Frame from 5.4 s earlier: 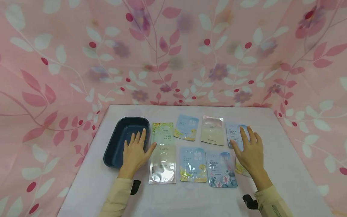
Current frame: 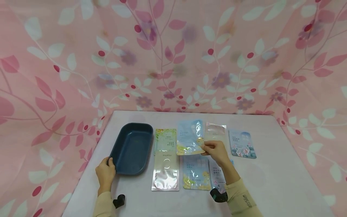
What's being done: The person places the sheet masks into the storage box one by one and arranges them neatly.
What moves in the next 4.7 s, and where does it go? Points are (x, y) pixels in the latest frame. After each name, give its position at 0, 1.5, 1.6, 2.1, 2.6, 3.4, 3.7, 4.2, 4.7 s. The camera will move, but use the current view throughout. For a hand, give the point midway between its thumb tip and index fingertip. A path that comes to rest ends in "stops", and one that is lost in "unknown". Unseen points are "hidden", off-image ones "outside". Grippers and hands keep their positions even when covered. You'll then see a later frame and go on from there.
light blue sheet mask packet with yellow flowers: (190, 137) (146, 140) (144, 141) (135, 145) (132, 148) (130, 153) stops
right hand: (202, 146) (156, 147) (154, 147) (142, 152) (138, 153) (135, 161) (134, 163) (135, 164) (135, 161)

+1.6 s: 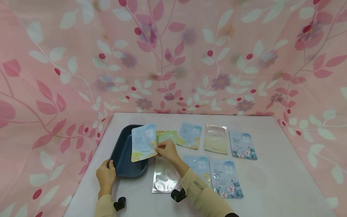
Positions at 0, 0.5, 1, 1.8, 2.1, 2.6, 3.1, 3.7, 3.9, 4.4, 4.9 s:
light blue sheet mask packet with yellow flowers: (144, 143) (135, 147) (132, 150) (130, 155) (130, 155) (131, 156) stops
right hand: (154, 149) (142, 154) (139, 155) (136, 163) (135, 165) (135, 166) (135, 163) (133, 164) (134, 164) (142, 162) (160, 160)

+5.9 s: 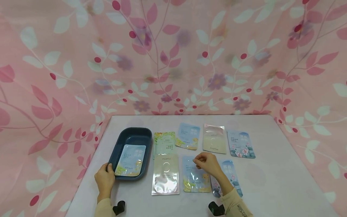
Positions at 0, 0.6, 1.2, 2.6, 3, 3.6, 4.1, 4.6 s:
right hand: (193, 162) (214, 167) (236, 171) (247, 183) (240, 182) (237, 183) (238, 185) (240, 186)

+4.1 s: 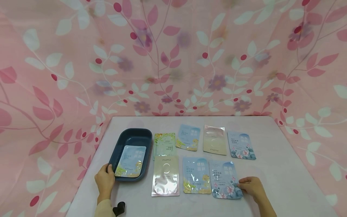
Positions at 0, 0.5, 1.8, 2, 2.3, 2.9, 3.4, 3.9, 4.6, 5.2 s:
blue sheet mask packet with pink lotus flowers: (226, 179) (227, 180) (224, 168) (216, 164) (205, 159) (185, 150) (168, 147) (153, 148) (141, 151) (140, 154)
right hand: (239, 186) (240, 188) (237, 177) (229, 172) (218, 166) (196, 156) (180, 153) (163, 152) (150, 155) (147, 158)

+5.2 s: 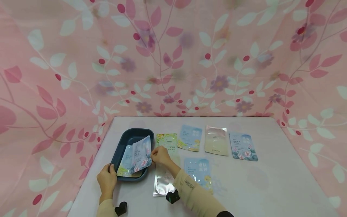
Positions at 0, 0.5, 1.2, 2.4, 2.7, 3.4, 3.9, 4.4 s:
blue sheet mask packet with pink lotus flowers: (142, 154) (138, 156) (135, 157) (131, 160) stops
right hand: (149, 158) (146, 158) (142, 160) (137, 164) (136, 165) (136, 167) (137, 166) (137, 164)

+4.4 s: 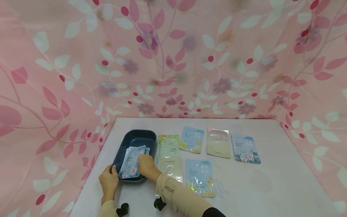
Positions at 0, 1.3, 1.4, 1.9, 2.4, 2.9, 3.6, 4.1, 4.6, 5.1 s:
right hand: (139, 165) (138, 166) (139, 166) (144, 166) (153, 166) (162, 165) (177, 163) (190, 164) (201, 165) (210, 173)

